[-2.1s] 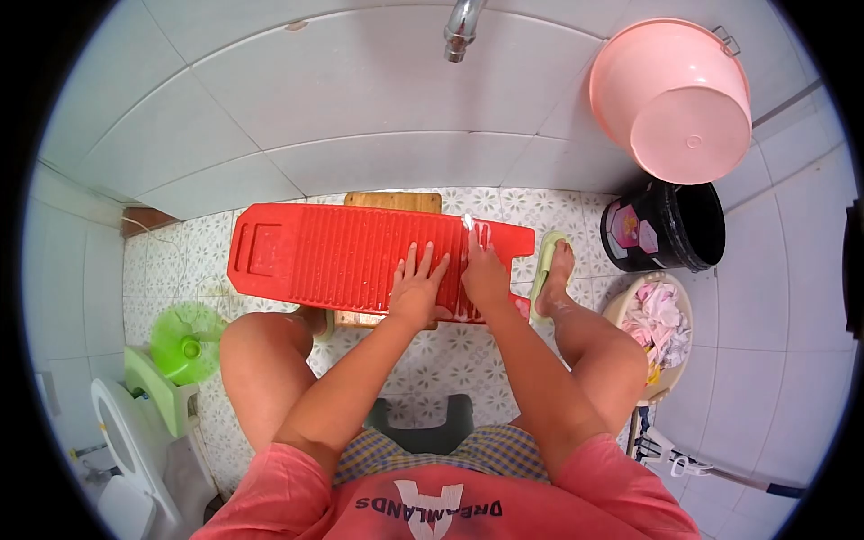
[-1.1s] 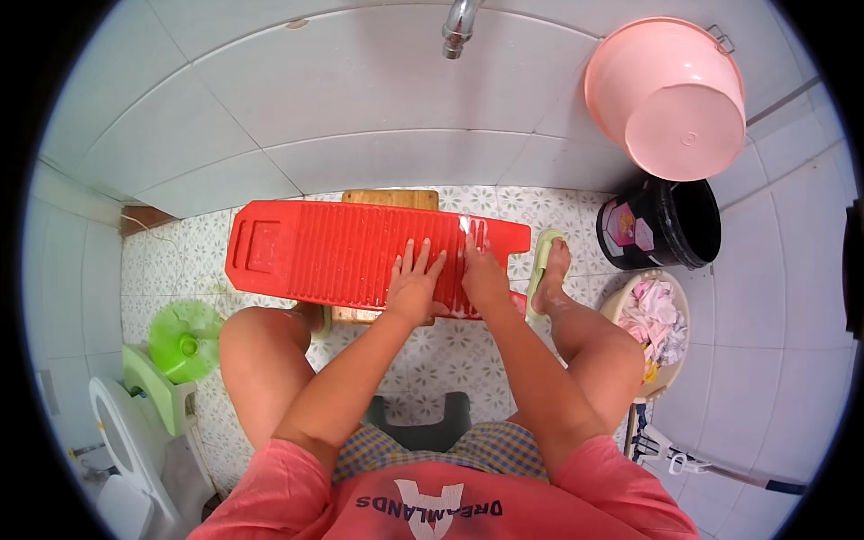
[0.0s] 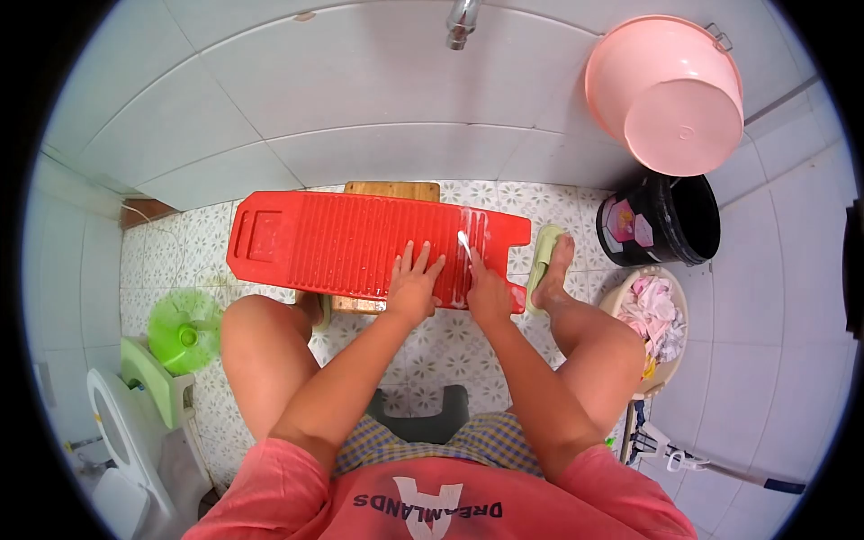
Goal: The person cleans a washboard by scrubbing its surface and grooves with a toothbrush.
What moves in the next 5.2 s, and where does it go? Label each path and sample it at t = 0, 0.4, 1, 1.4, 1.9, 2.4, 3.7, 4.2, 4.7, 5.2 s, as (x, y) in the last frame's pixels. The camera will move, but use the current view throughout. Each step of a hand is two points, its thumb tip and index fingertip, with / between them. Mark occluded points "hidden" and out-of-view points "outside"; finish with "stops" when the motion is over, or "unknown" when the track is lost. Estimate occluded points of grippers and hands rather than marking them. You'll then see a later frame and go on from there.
white toothbrush: (468, 250) (469, 228) (468, 241) (468, 229) (467, 241) (466, 257) (469, 223) (465, 256) (469, 223) (467, 252)
right hand: (474, 283)/(474, 252) (475, 261)/(472, 224) (467, 277)/(468, 238) (469, 259)/(471, 224) (470, 278)/(469, 237) (468, 294)/(467, 255) (468, 251)/(472, 214) (467, 294)/(467, 254) (471, 240)/(471, 214) (468, 288)/(468, 249)

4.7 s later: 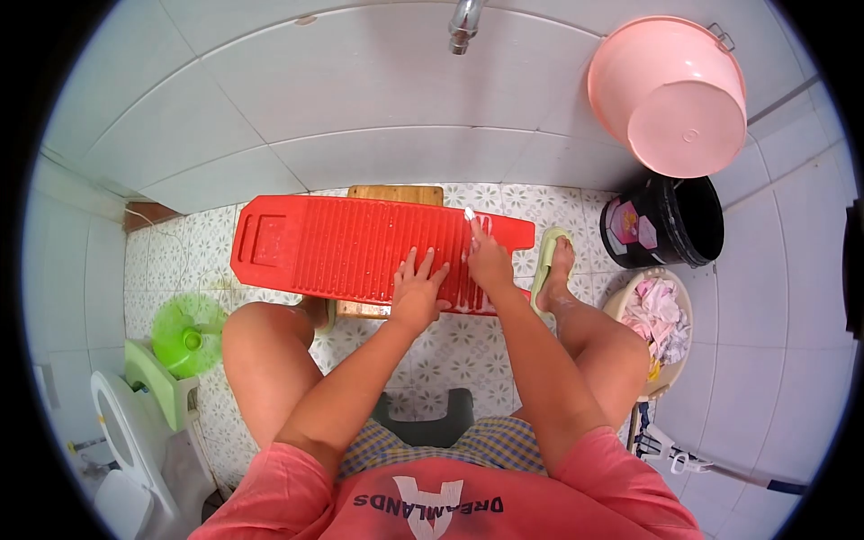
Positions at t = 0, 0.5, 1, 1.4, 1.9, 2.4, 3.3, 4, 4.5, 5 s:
white toothbrush: (474, 227) (472, 255) (471, 239) (473, 247) (472, 246) (471, 275) (471, 250) (472, 244) (472, 239) (473, 226)
right hand: (476, 244)/(476, 217) (473, 292)/(472, 253) (472, 274)/(473, 236) (473, 281)/(474, 245) (472, 284)/(473, 249) (474, 294)/(471, 265) (474, 281)/(473, 248) (471, 273)/(474, 238) (473, 269)/(474, 234) (471, 258)/(475, 221)

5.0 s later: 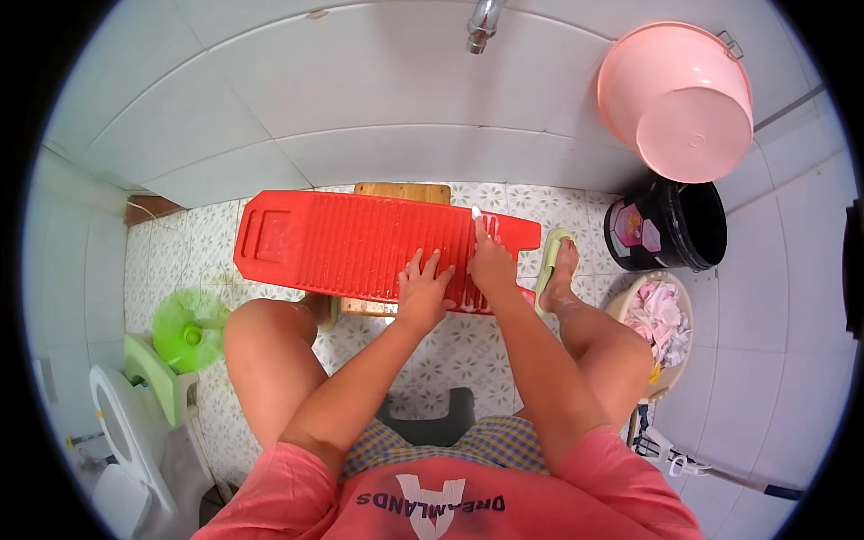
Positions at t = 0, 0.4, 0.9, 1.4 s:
white toothbrush: (479, 225) (475, 260) (479, 233) (474, 285)
right hand: (477, 257)/(482, 220) (477, 297)/(478, 262) (476, 263)/(479, 228) (475, 310)/(476, 278)

